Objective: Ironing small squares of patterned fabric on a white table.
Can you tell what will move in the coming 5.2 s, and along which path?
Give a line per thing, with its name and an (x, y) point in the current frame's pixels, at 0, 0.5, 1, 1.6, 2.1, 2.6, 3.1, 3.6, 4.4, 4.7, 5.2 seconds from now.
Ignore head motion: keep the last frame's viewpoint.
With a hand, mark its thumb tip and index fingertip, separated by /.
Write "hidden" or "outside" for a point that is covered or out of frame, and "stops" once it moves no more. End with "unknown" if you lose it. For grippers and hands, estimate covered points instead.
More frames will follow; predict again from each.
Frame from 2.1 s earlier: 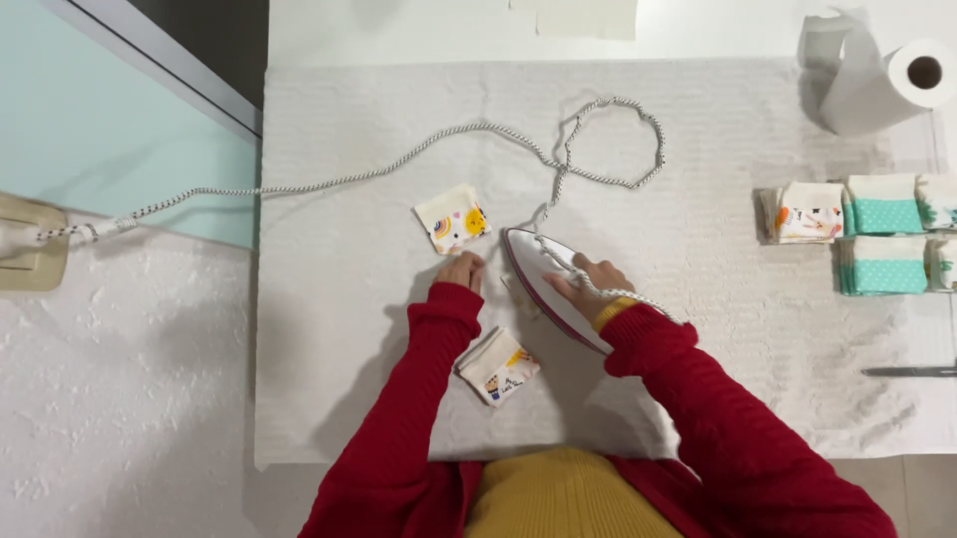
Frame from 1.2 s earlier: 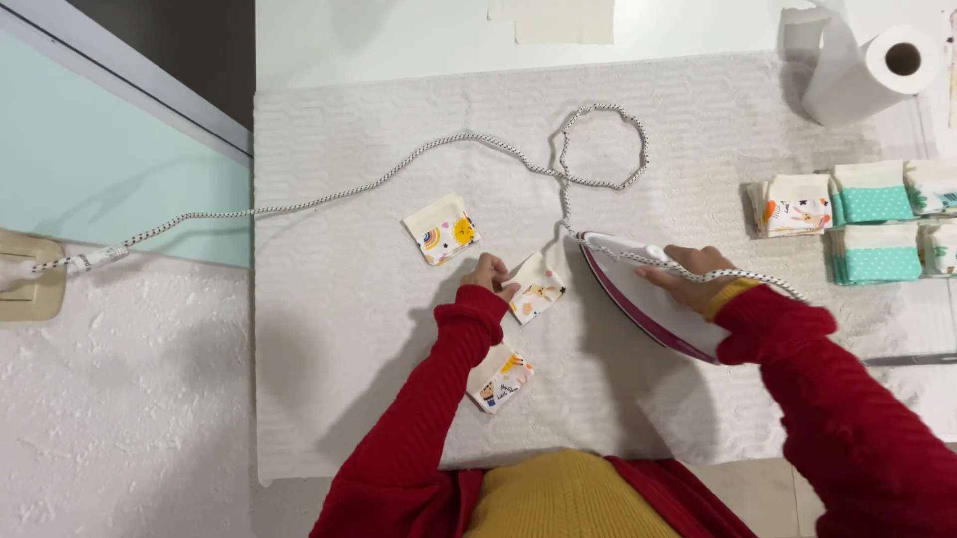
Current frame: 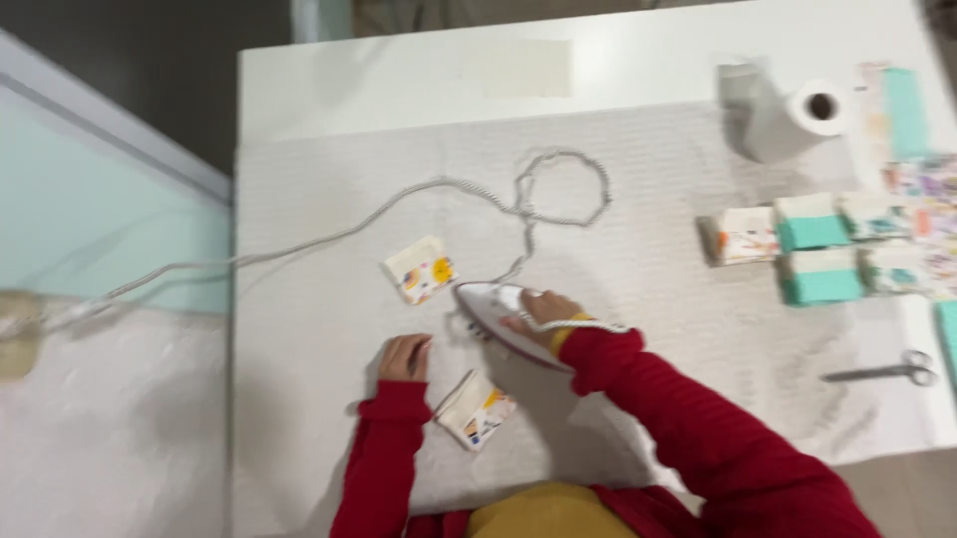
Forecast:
white and magenta iron: (505, 318) (505, 309) (532, 306) (620, 354) (690, 277) (563, 333) (535, 322) (529, 327) (519, 329) (516, 328) (530, 315)
fabric square with orange and yellow print: (471, 326) (471, 326) (471, 326) (500, 316) (517, 305) (497, 321) (487, 324) hidden hidden hidden (489, 321)
left hand: (425, 344)/(425, 338) (418, 333)/(422, 326) (431, 328)/(433, 316) (494, 292)/(487, 280) (521, 290)/(511, 268) (491, 318)/(480, 303) (486, 319)/(468, 306) (418, 320)/(417, 321) (411, 325)/(416, 341) stops
right hand: (504, 322)/(528, 306) (491, 316)/(518, 307) (552, 303)/(557, 294) (616, 327)/(647, 312) (701, 261)/(702, 276) (555, 337)/(575, 320) (528, 325)/(551, 308) (525, 335)/(546, 306) (512, 334)/(536, 307) (510, 333)/(533, 305) (520, 309)/(542, 289)

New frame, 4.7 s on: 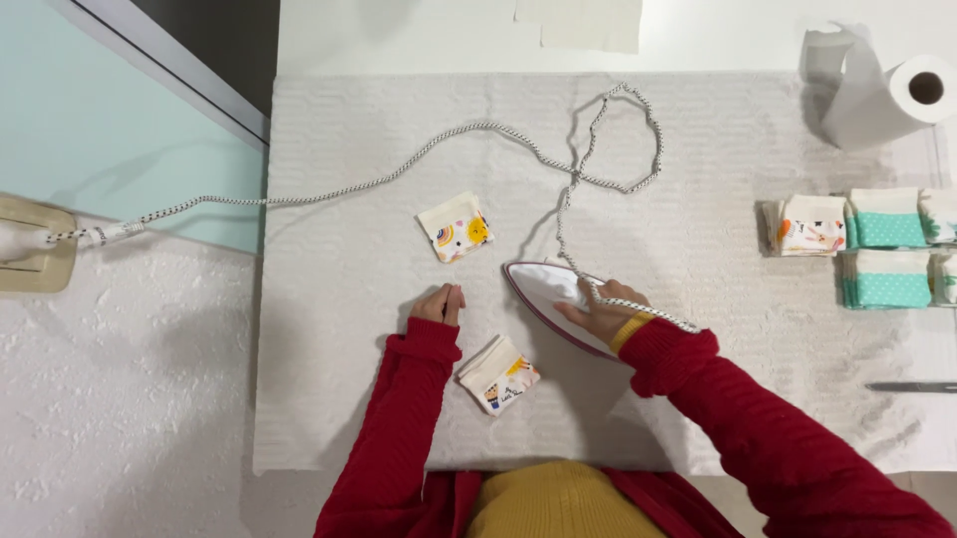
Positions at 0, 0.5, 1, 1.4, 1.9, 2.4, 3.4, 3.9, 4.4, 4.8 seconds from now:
white and magenta iron: (562, 303) (580, 292) (582, 288) (576, 287) (655, 306) (668, 300) (674, 307) (680, 310) (667, 321) (605, 299)
fabric square with orange and yellow print: hidden (537, 293) (537, 293) (537, 293) (574, 291) (572, 287) (462, 226) stops
fabric square with giraffe print: (499, 375) (499, 375) (499, 375) (499, 375) (499, 375) (499, 375) (513, 374) (519, 379) (557, 319) (533, 282)
left hand: (455, 285)/(455, 301) (457, 285)/(456, 301) (458, 285)/(455, 300) (471, 282)/(462, 296) (553, 276)/(537, 265) (561, 263)/(548, 258) (500, 356)/(491, 349) (502, 372)/(499, 369) (534, 308)/(520, 294) (523, 281)/(519, 245)
right hand: (557, 308)/(583, 282) (570, 285)/(596, 267) (573, 279)/(597, 263) (565, 280)/(595, 267) (644, 291)/(674, 287) (668, 294)/(692, 285) (674, 299)/(699, 293) (677, 299)/(703, 295) (661, 305)/(687, 302) (593, 297)/(623, 286)

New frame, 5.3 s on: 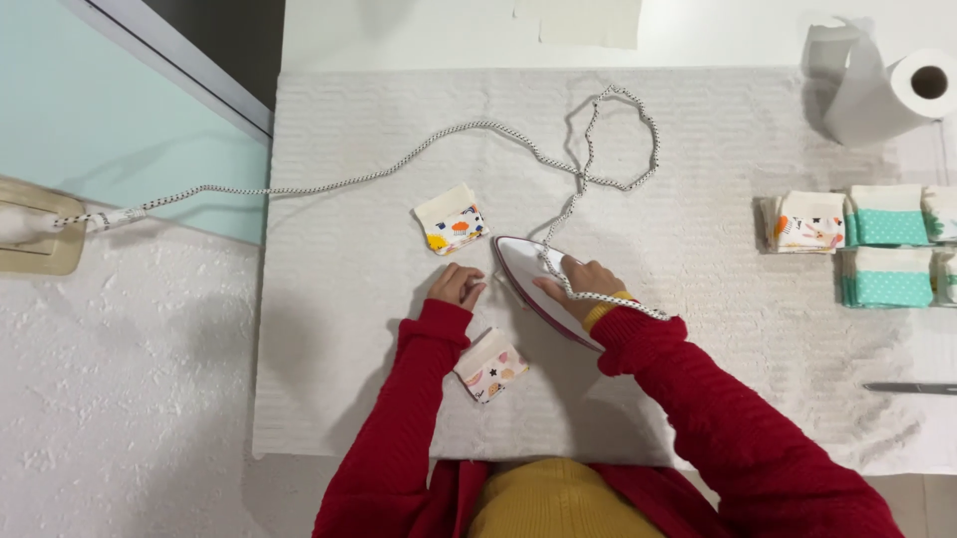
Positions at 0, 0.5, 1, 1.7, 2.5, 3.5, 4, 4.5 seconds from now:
white and magenta iron: (547, 287) (540, 298) (541, 297) (536, 300) (534, 305) (526, 304) (539, 297) (554, 291)
left hand: (482, 288)/(479, 276) (477, 289)/(471, 287) (462, 282)/(464, 279) (468, 296)/(473, 291) (473, 296)/(478, 290) (478, 300)/(479, 295) (485, 321)/(498, 304) (485, 320)/(497, 304)
right hand: (537, 282)/(564, 270) (531, 292)/(561, 279) (516, 305)/(548, 297) (514, 299)/(547, 297) (514, 302)/(546, 304) (517, 303)/(537, 284) (530, 288)/(566, 284) (545, 280)/(579, 285)

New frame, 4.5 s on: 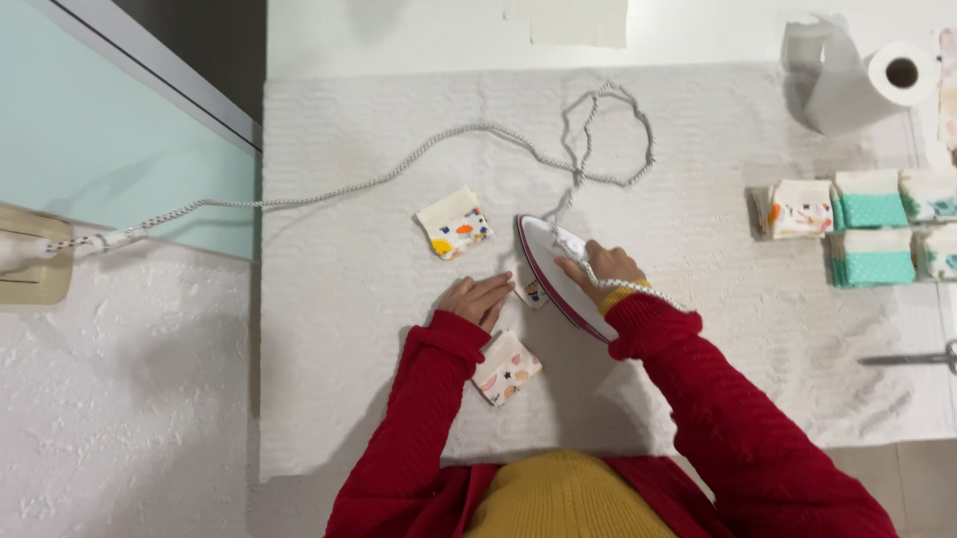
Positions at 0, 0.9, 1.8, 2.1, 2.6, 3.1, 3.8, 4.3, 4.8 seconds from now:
white and magenta iron: (567, 273) (553, 288) (557, 271) (577, 271) (652, 302) (673, 325) (575, 292) (554, 296) (557, 280)
fabric square with giraffe print: (529, 290) (529, 290) (529, 290) (529, 290) (543, 276) (570, 261) (524, 286) (503, 287) hidden
left hand: (500, 305)/(512, 288) (500, 297)/(509, 284) (498, 295)/(517, 276) (503, 287)/(512, 280) (531, 269)/(517, 256) (546, 263)/(561, 246) (510, 309)/(522, 292) (486, 302)/(492, 290) (477, 297)/(494, 287)
right hand: (558, 262)/(591, 266) (542, 280)/(572, 265) (548, 269)/(580, 269) (603, 272)/(609, 264) (651, 293)/(667, 286) (673, 310)/(682, 314) (565, 288)/(595, 289) (545, 288)/(574, 278) (547, 282)/(577, 273)

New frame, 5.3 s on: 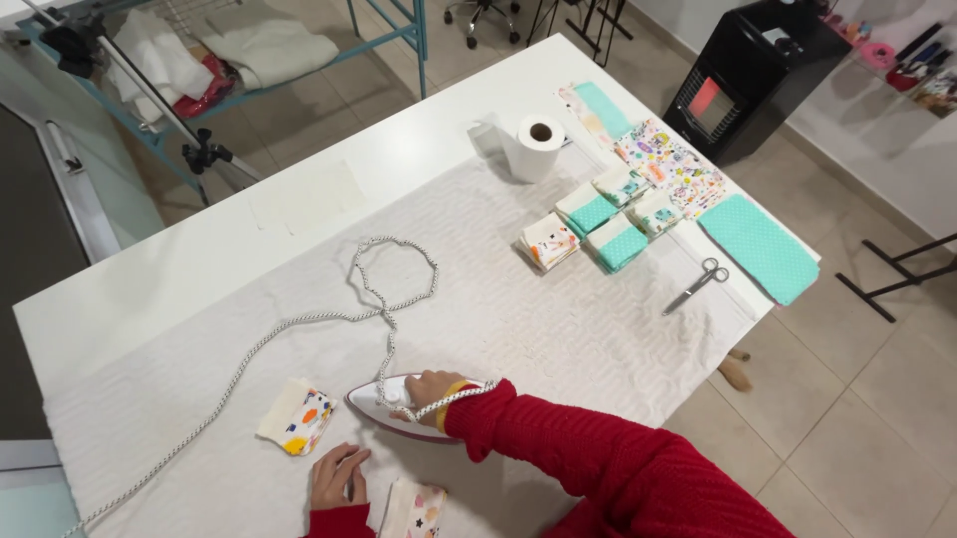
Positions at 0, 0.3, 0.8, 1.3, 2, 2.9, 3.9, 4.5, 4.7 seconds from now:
white and magenta iron: (410, 405) (409, 405) (407, 404) (406, 403) (440, 409) (513, 378) (507, 376) (485, 375) (500, 379)
braided iron cord: (329, 315) (329, 315) (329, 315) (329, 315) (329, 315) (329, 315) (329, 315) (322, 322) (341, 331)
fabric square with giraffe print: hidden hidden hidden hidden (388, 442) (416, 426) (299, 421) (284, 417) (288, 428)
left hand: (355, 467)/(364, 450) (355, 468)/(364, 451) (357, 468)/(365, 451) (358, 469)/(366, 452) (391, 451)/(372, 443) (411, 429)/(379, 428) (298, 400)/(304, 386) (257, 421)/(255, 400) (282, 452)/(279, 432)
right hand: (392, 418)/(422, 394) (393, 415)/(421, 390) (391, 414)/(421, 390) (394, 407)/(421, 387) (428, 405)/(444, 388) (482, 375)/(506, 359) (480, 371)/(508, 356) (445, 392)/(446, 351) (518, 219)/(499, 226)

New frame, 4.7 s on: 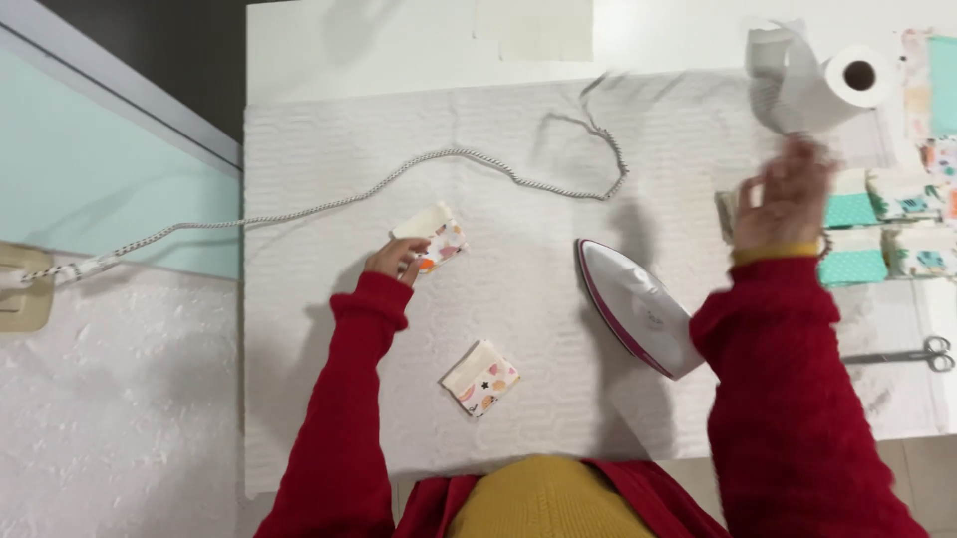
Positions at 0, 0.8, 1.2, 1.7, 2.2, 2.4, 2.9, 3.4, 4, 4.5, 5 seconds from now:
white and magenta iron: (637, 306) (637, 306) (637, 306) (637, 306) (637, 306) (637, 306) (647, 320) (651, 319) (652, 327) (640, 329) (633, 323)
braided iron cord: (516, 179) (616, 167) (607, 180) (610, 191) stops
fabric square with pink print and star: (480, 378) (480, 378) (480, 378) (480, 378) (480, 378) (480, 378) (495, 391) (548, 332) (563, 317) (544, 314) (546, 317)
stack of cream and orange fabric squares: (733, 212) (733, 212) (733, 212) (763, 214) (790, 269) (801, 333) (816, 328) stops
left hand: (418, 259)/(424, 240) (450, 356)/(445, 339) (439, 356)/(438, 343) (431, 352)/(431, 342) (423, 353)/(423, 340) (449, 365)/(447, 351) (473, 382)/(470, 376) (537, 311)/(535, 301) (552, 311)/(551, 308) (472, 283)/(473, 263) (533, 308)/(520, 301)
right hand: (810, 161)/(772, 157) (816, 264)/(805, 268) (729, 213)/(728, 206) (802, 223)/(785, 229) (796, 305)/(807, 274) (813, 333)/(828, 334) (648, 328)/(664, 296) (648, 313)/(668, 314) (651, 328)/(670, 318) (638, 329)/(659, 321) (629, 325)/(653, 315)

